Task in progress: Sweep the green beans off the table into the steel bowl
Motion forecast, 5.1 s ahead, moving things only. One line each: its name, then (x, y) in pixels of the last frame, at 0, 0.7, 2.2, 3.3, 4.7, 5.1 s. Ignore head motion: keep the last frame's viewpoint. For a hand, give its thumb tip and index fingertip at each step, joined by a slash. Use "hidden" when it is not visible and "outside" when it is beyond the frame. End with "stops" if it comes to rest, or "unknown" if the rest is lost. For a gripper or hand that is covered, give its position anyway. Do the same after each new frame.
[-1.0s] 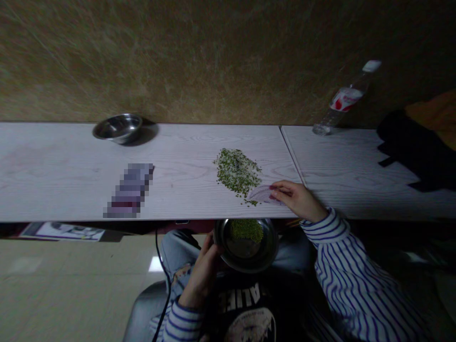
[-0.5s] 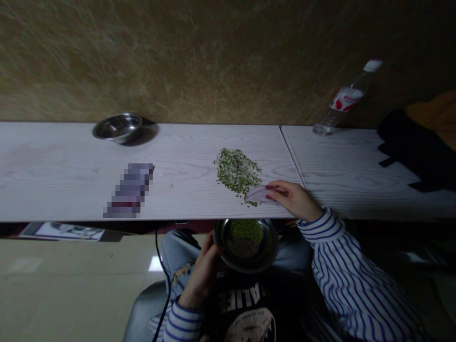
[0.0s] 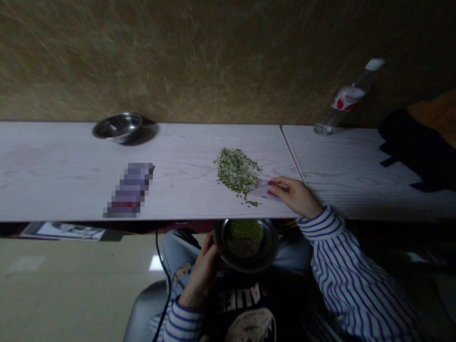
steel bowl with green beans: (246, 243) (245, 244) (239, 240) (245, 241) (234, 247) (239, 247)
clear plastic protractor: (264, 191) (258, 193) (251, 188) (255, 205) (265, 196) (276, 196)
left hand: (224, 244)/(222, 229) (223, 244)/(222, 229) (215, 244)/(213, 226) (221, 243)/(220, 225) (210, 252)/(211, 233) (215, 254)/(216, 236)
right hand: (269, 188)/(266, 185) (265, 190)/(261, 187) (256, 187)/(251, 184) (263, 206)/(260, 201) (272, 196)/(270, 191) (284, 197)/(281, 191)

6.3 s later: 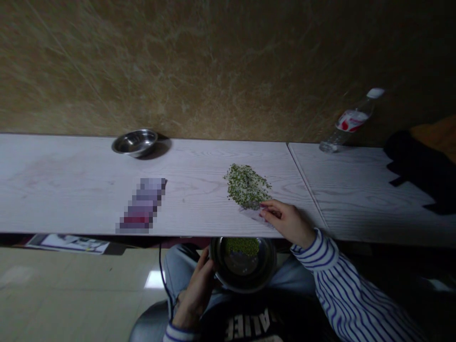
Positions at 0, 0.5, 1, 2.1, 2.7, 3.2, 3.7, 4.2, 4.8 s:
steel bowl with green beans: (243, 261) (243, 261) (247, 263) (249, 262) (251, 262) stops
clear plastic protractor: (255, 211) (254, 189) (267, 185) (265, 202) (278, 204) (274, 211) (276, 208) (274, 212) (271, 216)
left hand: (219, 259)/(217, 244) (220, 256)/(217, 242) (224, 257)/(220, 242) (227, 259)/(224, 243) (229, 260)/(227, 243) (228, 259)/(225, 244) (228, 260)/(227, 244) stops
right hand: (261, 213)/(257, 207) (260, 189)/(255, 185) (273, 186)/(269, 181) (272, 201)/(266, 196) (285, 204)/(281, 199) (283, 210)/(278, 205) (283, 208)/(279, 202) (282, 212)/(277, 207) (280, 217)/(275, 211)

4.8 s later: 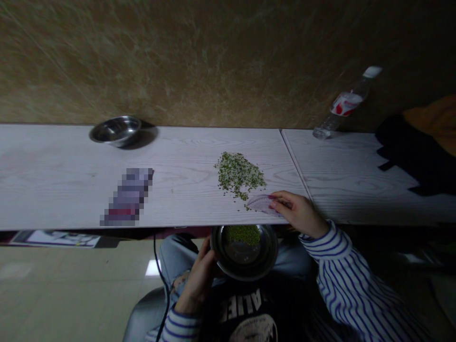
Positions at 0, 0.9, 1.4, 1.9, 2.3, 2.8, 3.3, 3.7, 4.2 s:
clear plastic protractor: (262, 203) (264, 192) (259, 196) (256, 198) (255, 197) (263, 184) (261, 190) (259, 197) (263, 196)
right hand: (272, 204)/(267, 199) (270, 192)/(266, 187) (266, 195)/(261, 191) (262, 197)/(258, 192) (263, 197)/(258, 191) (268, 184)/(264, 180) (265, 190)/(261, 185) (265, 195)/(261, 190) (270, 196)/(266, 190)

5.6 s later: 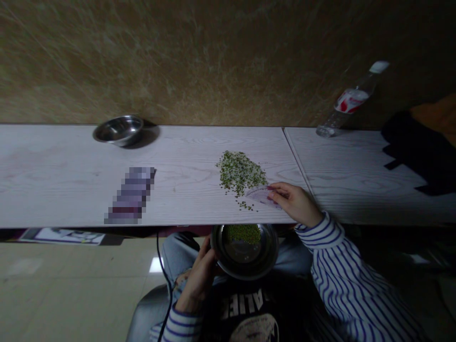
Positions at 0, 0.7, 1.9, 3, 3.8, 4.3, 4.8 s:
clear plastic protractor: (261, 195) (258, 192) (258, 190) (257, 190) (253, 191) (250, 190) (247, 191)
right hand: (269, 194)/(265, 190) (264, 192)/(260, 187) (263, 189)/(259, 185) (263, 189)/(258, 185) (258, 190)/(253, 185) (255, 189)/(251, 184) (253, 190)/(249, 185)

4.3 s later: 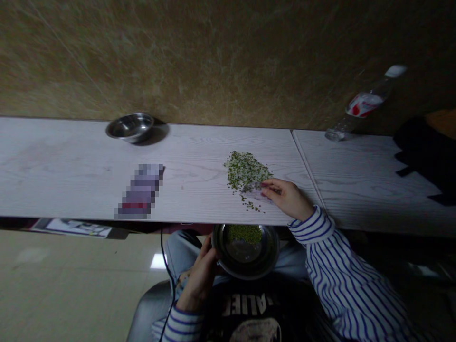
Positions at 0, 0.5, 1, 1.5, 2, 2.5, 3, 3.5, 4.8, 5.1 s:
clear plastic protractor: (257, 191) (255, 192) (263, 185) (259, 186) (261, 191) (259, 193) (257, 187) (249, 187) (258, 201) (270, 201)
right hand: (263, 191)/(258, 185) (261, 191)/(257, 186) (268, 184)/(264, 180) (265, 187)/(260, 183) (267, 191)/(263, 186) (265, 192)/(260, 187) (263, 188)/(258, 183) (255, 186)/(249, 181) (265, 201)/(263, 197) (275, 202)/(274, 197)

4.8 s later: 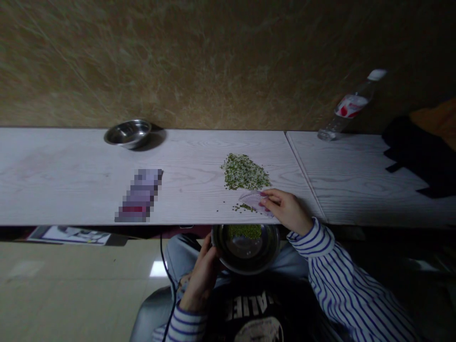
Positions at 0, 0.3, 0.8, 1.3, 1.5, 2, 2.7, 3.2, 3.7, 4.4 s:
steel bowl with green beans: (246, 246) (247, 246) (241, 246) (230, 248) (229, 248) (238, 248) (248, 253) (254, 259) (254, 257) (248, 250)
clear plastic protractor: (254, 200) (267, 200) (243, 209) (225, 195) (224, 203) (239, 210) (250, 212) (283, 200) (300, 202) (311, 200)
left hand: (223, 246)/(220, 228) (225, 247)/(222, 228) (218, 248)/(215, 229) (205, 251)/(205, 231) (203, 251)/(203, 232) (213, 251)/(212, 231) (222, 255)/(221, 235) (230, 256)/(226, 239) (230, 255)/(226, 236) (227, 250)/(223, 232)
right hand: (262, 200)/(259, 196) (271, 200)/(270, 196) (251, 209)/(247, 205) (231, 193)/(225, 189) (228, 199)/(221, 197) (243, 204)/(237, 203) (259, 212)/(252, 208) (293, 202)/(288, 197) (310, 202)/(304, 197) (314, 199)/(312, 194)

